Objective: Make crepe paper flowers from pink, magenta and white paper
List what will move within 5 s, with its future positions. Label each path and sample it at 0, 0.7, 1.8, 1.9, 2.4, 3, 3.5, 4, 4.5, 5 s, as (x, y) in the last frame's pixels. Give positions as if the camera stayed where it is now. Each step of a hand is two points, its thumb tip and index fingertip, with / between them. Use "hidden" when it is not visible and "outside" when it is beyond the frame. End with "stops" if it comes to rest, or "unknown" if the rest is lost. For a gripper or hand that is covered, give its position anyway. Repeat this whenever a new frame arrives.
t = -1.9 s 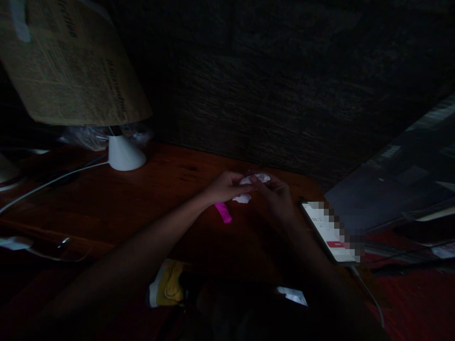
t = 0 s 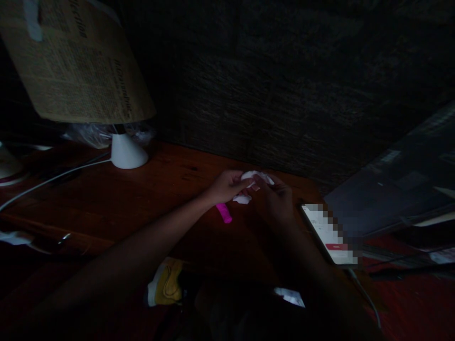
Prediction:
white crepe paper petal: (257, 175) (260, 177) (256, 175) (256, 176) (256, 177) (253, 177) (251, 175) stops
left hand: (256, 181)/(253, 188) (257, 186)/(252, 188) (252, 180)/(254, 176) (252, 180)/(253, 176) (254, 183)/(255, 180) (251, 175)/(251, 173) (251, 176)/(252, 174) (248, 175)/(247, 177) (250, 174)/(248, 173) (256, 178)/(252, 165)
right hand: (256, 177)/(255, 176) (255, 178)/(255, 176) (258, 176)/(257, 173) (257, 177)/(258, 172) (255, 178)/(252, 175) (255, 178)/(254, 174) (256, 177)/(254, 176) (259, 175)/(258, 174) (253, 179)/(251, 176) (249, 184)/(247, 178)

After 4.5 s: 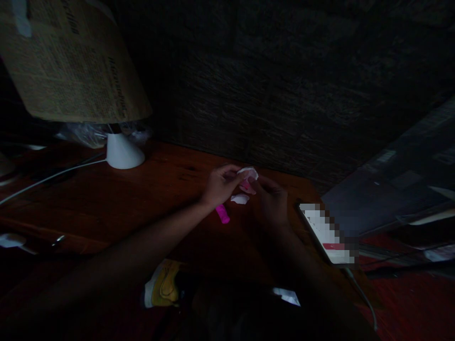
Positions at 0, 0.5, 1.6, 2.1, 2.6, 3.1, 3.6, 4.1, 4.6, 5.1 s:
white crepe paper petal: (248, 173) (246, 173) (251, 173) (246, 177) (242, 177) (248, 175) (248, 178) (247, 178) (248, 181) (249, 183)
left hand: (248, 174)/(245, 174) (253, 178)/(250, 165) (252, 178)/(252, 170) (247, 179)/(249, 175) (247, 169)/(245, 169) (251, 176)/(252, 167) (251, 173)/(254, 168) (251, 182)/(257, 172) (252, 182)/(258, 173) (255, 191)/(260, 179)
right hand: (250, 179)/(249, 177) (247, 184)/(245, 178) (253, 180)/(256, 180) (252, 186)/(249, 184) (245, 186)/(244, 176) (245, 182)/(249, 172) (242, 185)/(240, 182) (245, 187)/(241, 188) (246, 189)/(237, 198) (253, 182)/(239, 192)

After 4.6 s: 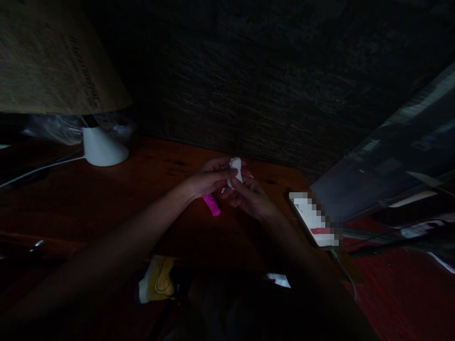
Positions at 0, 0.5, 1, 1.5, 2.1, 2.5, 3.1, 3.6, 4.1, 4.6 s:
white crepe paper petal: (236, 171) (237, 173) (232, 165) (234, 171) (234, 176) (236, 181) (238, 175) (243, 175) (239, 173) (237, 168)
left hand: (239, 172)/(247, 164) (243, 181)/(248, 169) (241, 169)/(240, 161) (238, 163)/(242, 159) (235, 166)/(240, 168) (236, 179)/(240, 173) (237, 175)/(241, 166) (236, 177)/(241, 168) stops
right hand: (233, 180)/(225, 190) (240, 172)/(228, 184) (230, 176)/(222, 179) (227, 178)/(220, 189) (223, 180)/(225, 187) (223, 182)/(225, 190) (229, 179)/(229, 179) (232, 178)/(233, 174) (231, 179)/(232, 173) (235, 175)/(235, 172)

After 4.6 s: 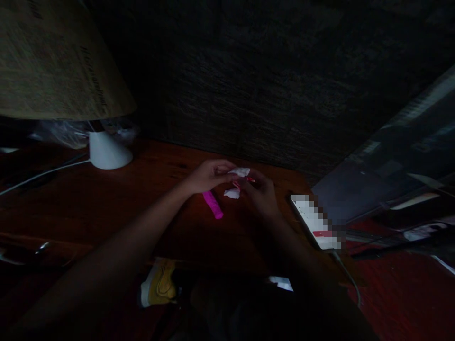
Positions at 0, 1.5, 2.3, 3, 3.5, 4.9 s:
left hand: (237, 179)/(240, 173) (240, 173)/(242, 179) (244, 188)/(244, 187) (243, 183)/(240, 186) (243, 185)/(240, 187) (240, 177)/(238, 184)

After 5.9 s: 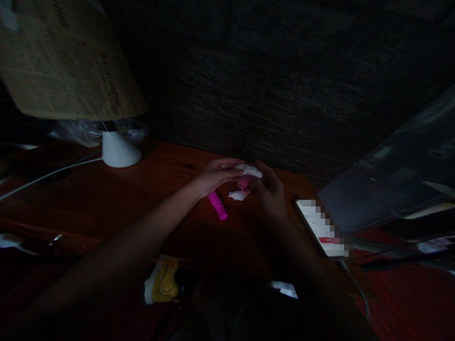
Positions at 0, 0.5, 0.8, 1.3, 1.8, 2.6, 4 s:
white crepe paper petal: (250, 170) (251, 171) (250, 173) (241, 180) (242, 182) (245, 175) (251, 171)
folded magenta crepe paper: (217, 205) (217, 205) (217, 205) (215, 201) (232, 187) (232, 181) (231, 173)
left hand: (244, 172)/(244, 164) (244, 178)/(244, 167) (225, 168)/(213, 172) (221, 187)/(215, 187) (235, 167)/(235, 167) (238, 168)/(238, 166) (239, 170)/(235, 162)
right hand: (250, 176)/(255, 163) (256, 171)/(258, 162) (256, 173)/(258, 162) (245, 180)/(246, 169) (245, 179)/(245, 172) (250, 175)/(252, 166) (253, 171)/(259, 170)

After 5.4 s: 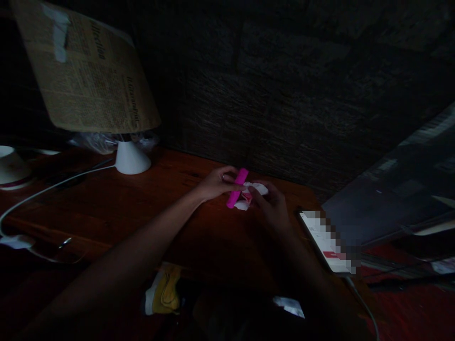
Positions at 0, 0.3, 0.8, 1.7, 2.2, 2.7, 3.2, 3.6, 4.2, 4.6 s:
white crepe paper petal: (256, 188) (256, 186) (258, 177) (256, 183) (254, 185) (252, 190) (252, 188) (255, 189) (259, 187) (259, 187)
folded magenta crepe paper: (237, 189) (237, 186) (239, 183) (220, 190) (216, 201) (216, 201) (216, 201) (216, 201) (216, 201) hidden
left hand: (244, 189)/(242, 176) (245, 185)/(243, 176) (242, 181)/(241, 174) (227, 186)/(227, 181) (249, 186)/(249, 186) (252, 194)/(248, 193) (256, 199)/(253, 201) stops
right hand: (250, 188)/(251, 184) (251, 186)/(256, 178) (256, 184)/(257, 179) (259, 184)/(258, 183) (256, 184)/(253, 184) (258, 183)/(255, 180) (254, 185)/(251, 182) (257, 184)/(254, 183) (261, 182)/(256, 187) (260, 182)/(255, 187)

